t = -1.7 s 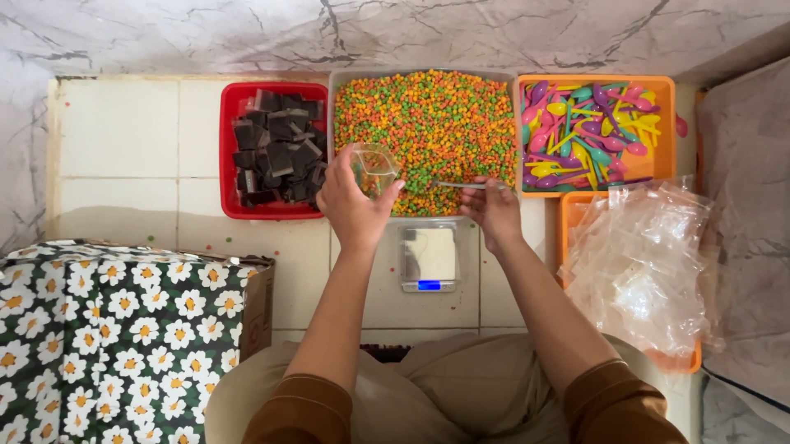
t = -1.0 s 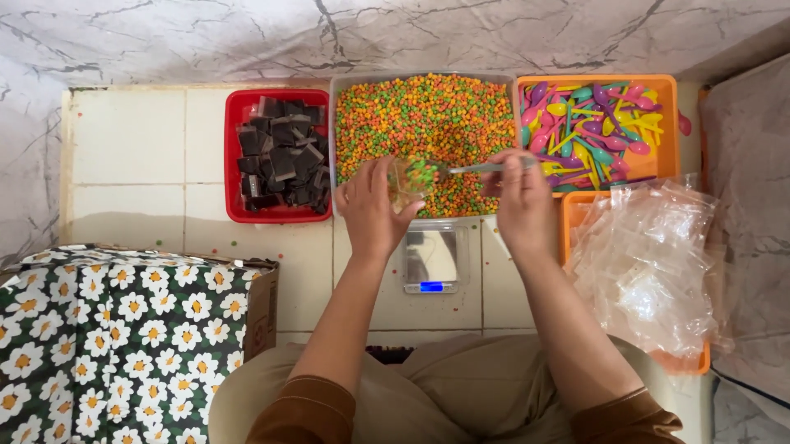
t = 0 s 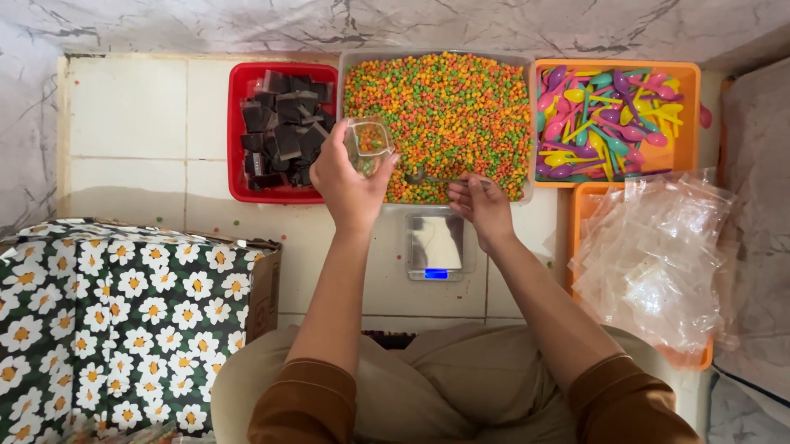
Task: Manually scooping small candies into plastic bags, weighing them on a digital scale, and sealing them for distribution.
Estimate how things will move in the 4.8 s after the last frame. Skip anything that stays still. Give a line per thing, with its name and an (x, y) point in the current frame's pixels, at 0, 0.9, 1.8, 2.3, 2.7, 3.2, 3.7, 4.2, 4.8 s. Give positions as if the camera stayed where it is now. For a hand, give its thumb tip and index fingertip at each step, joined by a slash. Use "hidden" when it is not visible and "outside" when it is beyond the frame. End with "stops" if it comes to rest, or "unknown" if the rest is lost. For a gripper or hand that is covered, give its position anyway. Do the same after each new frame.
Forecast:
metal spoon: (444, 180) (470, 139) (485, 162) (487, 158) (487, 167) (486, 140) (485, 161) (477, 197) (477, 197)
small clear plastic candy bag: (369, 146) (400, 146) (392, 143) (393, 137) (399, 149) (413, 150) (395, 151) (444, 252) (434, 356)
left hand: (403, 155)/(346, 121) (427, 171)/(376, 121) (427, 158)/(368, 117) (427, 158)/(369, 116) (430, 166)/(376, 120) (432, 178)/(390, 122) (434, 170)/(374, 124) (486, 312)/(426, 258) (443, 417)/(416, 358)
right hand: (477, 178)/(464, 177) (512, 143)/(494, 138) (512, 157)/(502, 158) (516, 157)/(503, 157) (536, 158)/(518, 159) (544, 137)/(518, 137) (504, 159)/(513, 152) (483, 269)/(485, 255) (465, 358)/(466, 354)

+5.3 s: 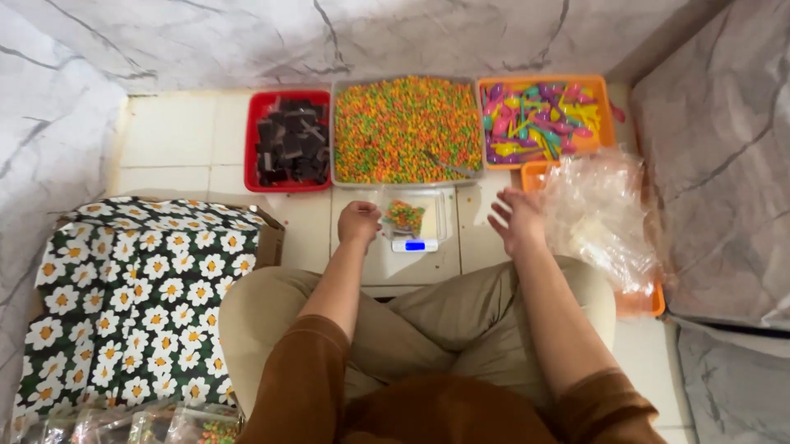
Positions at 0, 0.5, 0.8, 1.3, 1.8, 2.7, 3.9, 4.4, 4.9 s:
small clear plastic candy bag: (406, 216) (406, 216) (406, 216) (406, 216) (401, 210) (336, 157) (388, 229) (424, 264) (450, 269)
dark chocolate packet: hidden hidden hidden hidden hidden hidden (384, 225) (421, 258) (448, 259)
left hand: (378, 215)/(374, 210) (368, 201)/(352, 197) (349, 196)/(348, 200) (364, 202)/(356, 203) (388, 200)/(387, 201) (298, 190)/(303, 176) (370, 232)/(383, 223) (421, 280)/(413, 268) (428, 282)/(418, 291)
right hand: (508, 194)/(508, 191) (512, 192)/(513, 189) (515, 198)/(513, 194) (509, 194)/(508, 192) (468, 208)/(472, 199) (322, 169)/(344, 123) (366, 233)/(382, 182) (395, 261)/(419, 213) (416, 274)/(444, 214)

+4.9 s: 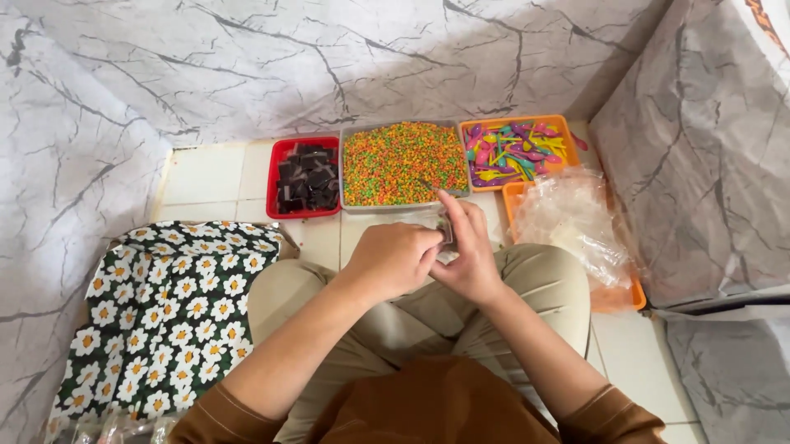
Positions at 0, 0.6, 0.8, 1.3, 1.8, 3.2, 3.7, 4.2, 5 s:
small clear plastic candy bag: (446, 237) (450, 248) (450, 249) (449, 256) (447, 265) outside outside (220, 431) hidden
left hand: (429, 250)/(420, 260) (441, 232)/(424, 187) (446, 230)/(442, 214) (449, 229)/(449, 216) (449, 232)/(449, 219) outside outside outside/(194, 442) (377, 218)/(373, 210)
right hand: (420, 249)/(440, 191) (475, 211)/(473, 210) (468, 222)/(470, 208) (461, 224)/(464, 213) (459, 229)/(463, 221) unknown

